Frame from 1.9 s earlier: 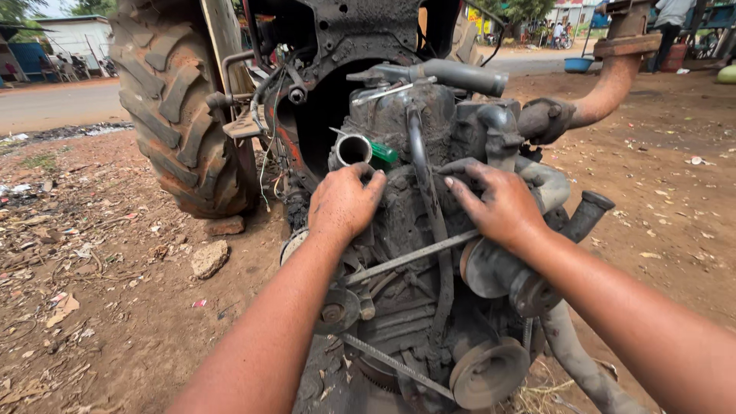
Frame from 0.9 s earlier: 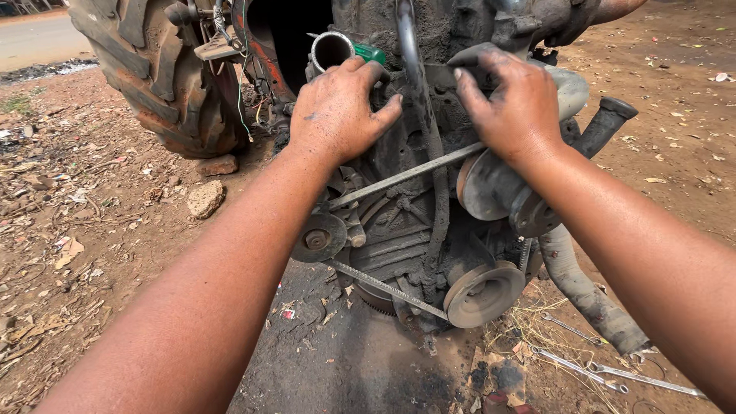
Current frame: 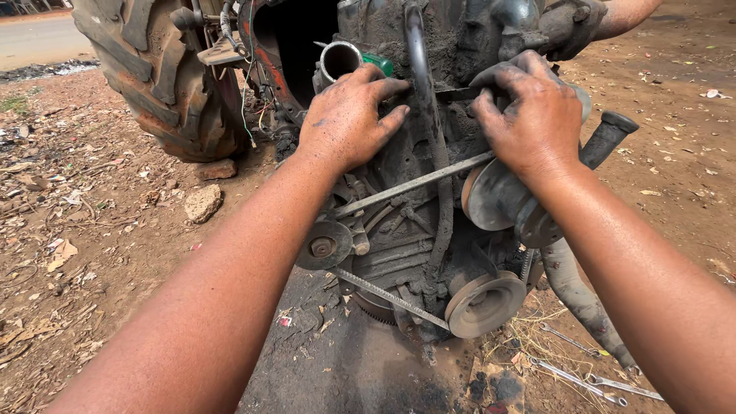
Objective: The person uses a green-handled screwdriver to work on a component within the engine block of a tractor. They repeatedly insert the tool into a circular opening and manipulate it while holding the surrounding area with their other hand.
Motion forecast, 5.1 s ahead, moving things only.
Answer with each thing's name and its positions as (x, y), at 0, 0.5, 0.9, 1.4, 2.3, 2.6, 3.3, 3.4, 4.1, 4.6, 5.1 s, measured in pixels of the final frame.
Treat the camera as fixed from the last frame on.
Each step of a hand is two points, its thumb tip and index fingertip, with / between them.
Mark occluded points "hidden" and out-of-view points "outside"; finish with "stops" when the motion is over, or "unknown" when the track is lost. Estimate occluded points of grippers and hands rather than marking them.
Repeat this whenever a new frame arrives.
green-handled screwdriver: (371, 62) (371, 62) (371, 62) (371, 62) (371, 62) (371, 62) (371, 62) (375, 65) (430, 65) outside (413, 1)
left hand: (402, 113)/(400, 82) (305, 74)/(321, 90) (424, 374)/(425, 378) (366, 118)/(361, 107) (401, 66)/(394, 63) (379, 52)/(390, 59) (366, 76)/(367, 43) (362, 70)/(365, 52) outside outside (346, 73)/(351, 73)
right hand: (480, 95)/(480, 84) (477, 94)/(482, 81) (470, 85)/(477, 73) (464, 101)/(470, 85) (470, 66)/(489, 47) (467, 60)/(489, 35) (468, 95)/(479, 69) (471, 93)/(481, 67) (465, 19)/(450, 16) (428, 25)/outside outside

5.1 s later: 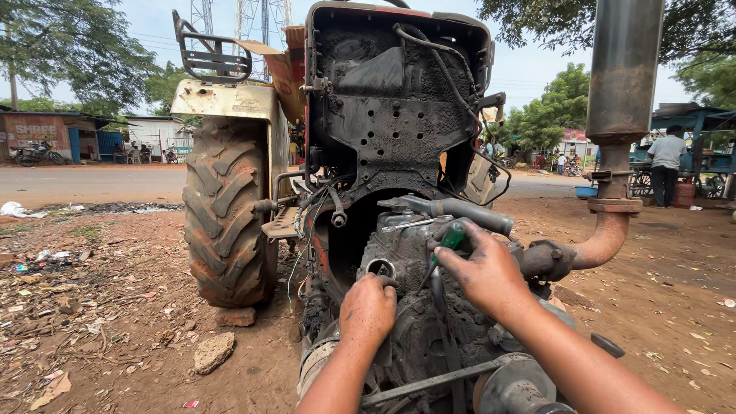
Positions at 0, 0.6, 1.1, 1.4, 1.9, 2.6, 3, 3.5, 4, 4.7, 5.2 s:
green-handled screwdriver: (438, 254) (418, 270) (413, 278) (420, 279) (420, 273) (421, 268) (429, 270) (412, 260) (410, 270) stops
left hand: (388, 286)/(391, 283) (380, 280)/(379, 279) (379, 282)/(374, 279) (385, 284)/(376, 280) (379, 271)/(378, 276) (386, 274)/(381, 277) stops
right hand: (441, 256)/(444, 240) (410, 255)/(418, 260) (394, 275)/(409, 267) (406, 270)/(417, 274) (401, 269)/(417, 272) (406, 270)/(421, 263) (409, 269)/(416, 263) (399, 260)/(415, 252) (399, 258)/(412, 261) (399, 262)/(415, 267) (397, 263)/(414, 268)

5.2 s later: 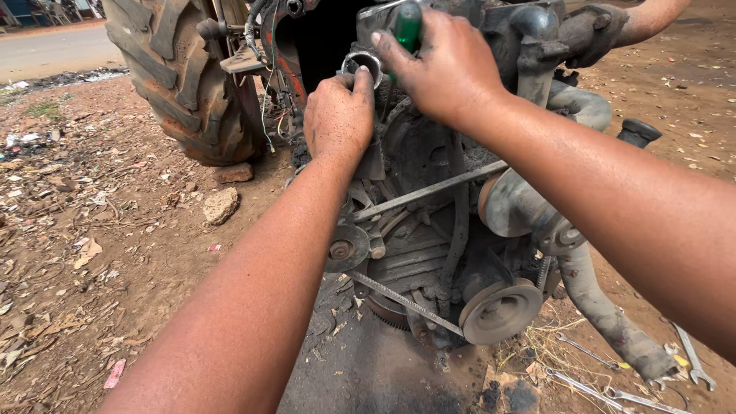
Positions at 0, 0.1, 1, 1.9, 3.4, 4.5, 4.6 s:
green-handled screwdriver: (399, 55) (403, 49) (390, 67) (406, 65) (396, 92) (393, 89) (390, 97)
left hand: (363, 74)/(360, 90) (364, 74)/(360, 90) (363, 76)/(360, 94) (368, 74)/(362, 89) (394, 101)/(386, 92) (392, 105)/(383, 100) (389, 107)/(381, 102)
right hand: (373, 43)/(400, 53) (379, 32)/(406, 47) (367, 54)/(394, 66) (382, 55)/(406, 65) (500, 36)/outside (493, 87)/(499, 69) (498, 83)/(503, 68)

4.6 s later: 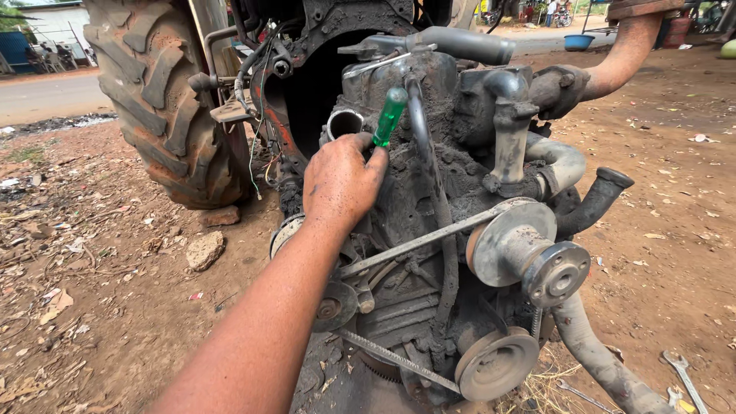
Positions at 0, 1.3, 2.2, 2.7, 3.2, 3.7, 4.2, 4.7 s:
green-handled screwdriver: (381, 141) (383, 132) (385, 113) (387, 104) (389, 107) (391, 111) (388, 105) (388, 102)
left hand: (380, 152)/(372, 146) (384, 144)/(375, 135) (384, 132)/(377, 128) (365, 125)/(359, 126) (367, 130)/(361, 123) (347, 125)/(344, 119) (330, 123)/(331, 119) (323, 122)/(327, 118)
right hand: (481, 138)/(486, 121) (467, 139)/(469, 129) unknown

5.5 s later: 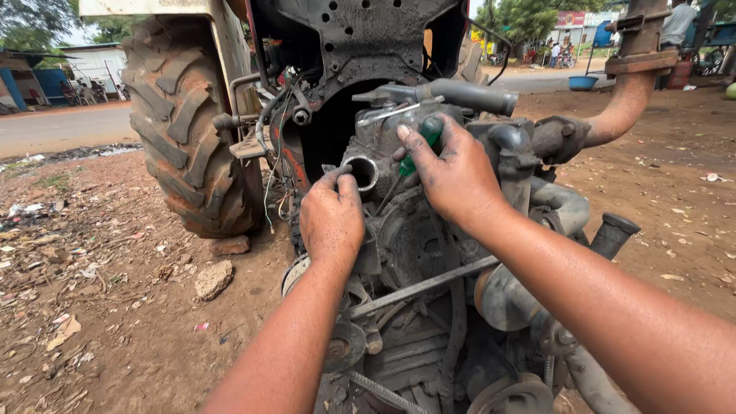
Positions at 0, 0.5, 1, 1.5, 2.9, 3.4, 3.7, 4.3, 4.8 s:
green-handled screwdriver: (405, 171) (398, 173) (404, 162) (407, 163) (401, 167) (410, 181) (403, 202) (399, 195) (410, 212)
left hand: (345, 173)/(347, 169) (355, 170)/(356, 164) (365, 168)/(358, 169) (364, 170)/(358, 172) (349, 165)/(353, 171) (352, 169)/(353, 176) stops
right hand: (403, 130)/(410, 137) (389, 133)/(398, 143) (395, 129)/(396, 140) (407, 125)/(401, 143) (390, 116)/(397, 140) (383, 176)/(405, 179) (373, 199)/(408, 171) (365, 186)/(396, 181) (386, 203)/(406, 200)

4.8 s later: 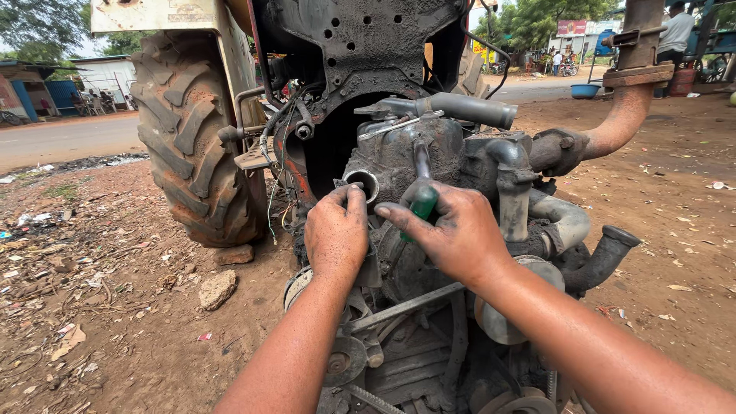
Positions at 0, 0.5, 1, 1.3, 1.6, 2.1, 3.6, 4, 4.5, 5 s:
green-handled screwdriver: (408, 232) (414, 234) (419, 239) (420, 238) (430, 250) (429, 281) (451, 277) (492, 217) (507, 227) (498, 231)
left hand: (357, 189)/(353, 193) (361, 190)/(357, 193) (363, 190)/(357, 193) (364, 189)/(358, 194) (366, 191)/(361, 193) (364, 190)/(360, 193) (370, 193)/(364, 196) (388, 204)/(381, 205) (391, 205)/(383, 208) (395, 207)/(387, 208)
right hand: (384, 224)/(405, 220) (385, 249)/(405, 229) (386, 240)/(408, 240) (387, 241)/(410, 234) (398, 249)/(419, 243) (409, 267)/(424, 237) (439, 242)/(444, 255) (506, 173)/(504, 184) (528, 192)/(516, 200) (531, 203)/(517, 205)

